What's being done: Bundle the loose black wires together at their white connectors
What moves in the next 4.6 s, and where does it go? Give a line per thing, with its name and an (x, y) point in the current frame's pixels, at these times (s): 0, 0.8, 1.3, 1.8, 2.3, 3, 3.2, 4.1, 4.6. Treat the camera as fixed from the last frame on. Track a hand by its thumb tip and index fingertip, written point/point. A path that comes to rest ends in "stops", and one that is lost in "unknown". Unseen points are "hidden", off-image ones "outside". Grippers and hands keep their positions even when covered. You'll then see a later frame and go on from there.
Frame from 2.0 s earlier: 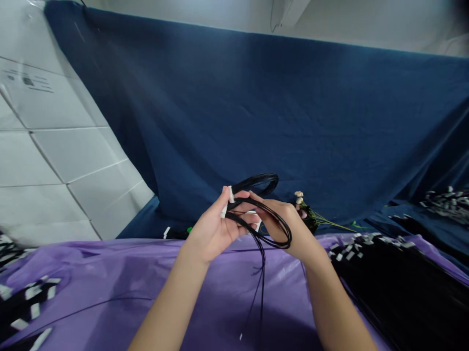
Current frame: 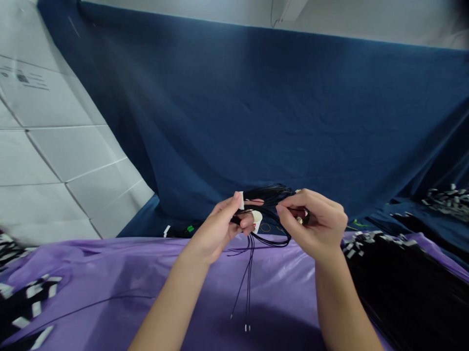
black wire bundle with white connectors: (264, 208) (262, 207) (263, 204) (261, 206) (262, 205) (263, 207) (260, 205) (248, 200) (250, 208)
left hand: (244, 190)/(263, 204) (243, 190)/(262, 203) (245, 196)/(264, 206) (244, 193)/(262, 210) (250, 196)/(260, 222) (237, 187)/(257, 201) (236, 187)/(254, 201) (225, 179)/(241, 194) (231, 185)/(244, 204)
right hand: (281, 208)/(281, 214) (277, 205)/(277, 215) (272, 207)/(276, 220) (263, 208)/(262, 208) (261, 208)/(261, 210) (271, 207)/(271, 195) (255, 202)/(256, 198) (262, 203)/(266, 209) (262, 203)/(265, 194)

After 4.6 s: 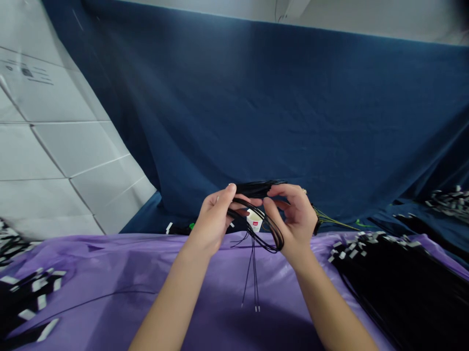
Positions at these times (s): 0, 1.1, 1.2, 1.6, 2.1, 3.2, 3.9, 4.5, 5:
black wire bundle with white connectors: (256, 206) (264, 206) (265, 207) (269, 210) (267, 210) (267, 210) (266, 204) (271, 210) (272, 211)
left hand: (237, 183)/(249, 201) (236, 186)/(255, 213) (232, 189)/(253, 217) (234, 195)/(255, 214) (227, 194)/(259, 214) (235, 190)/(258, 213) (236, 182)/(258, 199) (243, 185)/(266, 201) (244, 187)/(269, 199)
right hand: (268, 201)/(271, 192) (244, 215)/(233, 204) (245, 212)/(233, 206) (245, 217)/(234, 208) (241, 225)/(232, 210) (249, 222)/(244, 217) (311, 190)/(298, 184) (334, 199)/(325, 193) (292, 205)/(290, 209)

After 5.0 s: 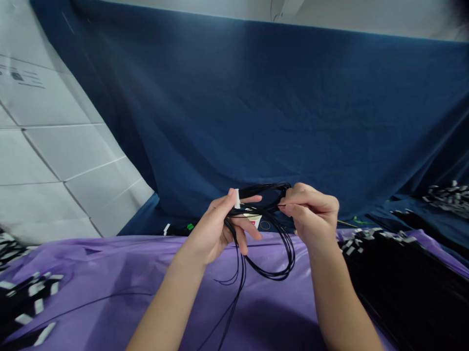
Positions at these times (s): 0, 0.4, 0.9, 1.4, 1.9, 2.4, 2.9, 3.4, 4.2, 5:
black wire bundle with white connectors: (264, 211) (264, 211) (264, 211) (264, 211) (262, 213) (261, 208) (257, 203) (262, 202) (253, 200) (255, 200)
left hand: (236, 187)/(262, 198) (237, 190)/(264, 201) (237, 190)/(263, 200) (240, 189)/(258, 211) (243, 190)/(259, 213) (233, 185)/(257, 198) (224, 180)/(251, 186) (230, 184)/(257, 190) (224, 180)/(246, 189) (225, 180)/(247, 189)
right hand: (283, 204)/(281, 208) (285, 203)/(283, 208) (286, 196)/(280, 206) (271, 199)/(267, 202) (260, 205)/(260, 208) (265, 209)/(272, 193) (253, 208)/(271, 187) (253, 202)/(276, 179) (242, 215)/(237, 215) (246, 209)/(242, 209)

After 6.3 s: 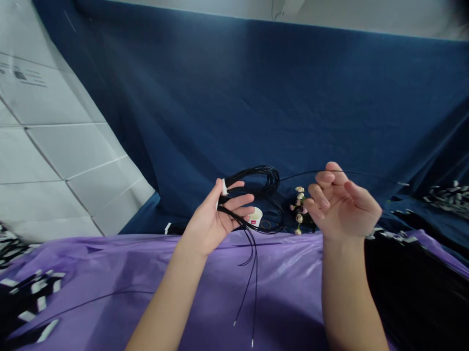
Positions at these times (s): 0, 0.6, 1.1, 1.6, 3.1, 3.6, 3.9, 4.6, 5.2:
black wire bundle with white connectors: (254, 195) (260, 201) (262, 203) (263, 201) (265, 206) (265, 204) (269, 205) (258, 196) (260, 204)
left hand: (221, 181)/(242, 183) (233, 180)/(255, 190) (239, 184)/(260, 192) (243, 187)/(261, 202) (250, 191)/(272, 200) (239, 184)/(264, 195) (235, 183)/(264, 196) (224, 180)/(248, 188) (230, 179)/(259, 190)
right hand: (343, 177)/(326, 170) (291, 193)/(288, 192) (275, 202)/(276, 212) (272, 203)/(275, 218) (272, 202)/(271, 209) (282, 197)/(285, 190) (269, 195)/(269, 190) (257, 208)/(258, 214) (245, 211)/(238, 214)

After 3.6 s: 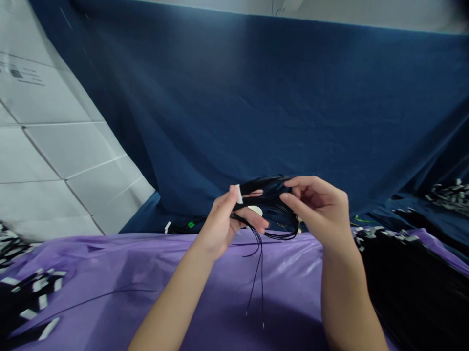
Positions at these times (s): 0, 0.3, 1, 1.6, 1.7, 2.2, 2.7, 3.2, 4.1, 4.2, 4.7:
black wire bundle with white connectors: (265, 203) (269, 204) (257, 195) (259, 203) (260, 203) (261, 205) (264, 206) (265, 207) (259, 199) (258, 199) (262, 204)
left hand: (237, 183)/(263, 194) (233, 182)/(263, 195) (223, 178)/(247, 187) (228, 177)/(258, 189) (229, 180)/(258, 190) (228, 183)/(257, 195) (228, 188)/(258, 194) (233, 189)/(260, 195) (229, 180)/(254, 189) stops
right hand: (281, 196)/(284, 188) (268, 193)/(268, 189) (256, 207)/(258, 213) (244, 210)/(236, 213) (242, 210)/(232, 213) (240, 217)/(233, 211) (242, 220)/(239, 209) (245, 215)/(242, 215) (320, 172)/(301, 177) (328, 174)/(303, 175) (310, 186)/(299, 196)

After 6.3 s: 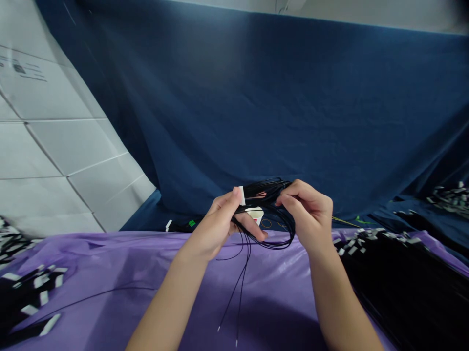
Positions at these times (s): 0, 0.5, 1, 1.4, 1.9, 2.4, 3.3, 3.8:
black wire bundle with white connectors: (267, 203) (265, 205) (267, 207) (267, 206) (264, 200) (256, 194) (262, 199) (258, 196)
left hand: (242, 186)/(264, 197) (246, 187)/(271, 207) (246, 187)/(274, 210) (246, 187)/(271, 205) (231, 179)/(258, 188) (220, 175)/(249, 181) (228, 177)/(256, 188) (223, 176)/(252, 185)
right hand: (283, 195)/(279, 208) (265, 201)/(266, 202) (267, 201)/(268, 204) (265, 200)/(265, 202) (289, 188)/(298, 184) (262, 214)/(265, 222) (253, 212)/(250, 214) (334, 175)/(328, 177)

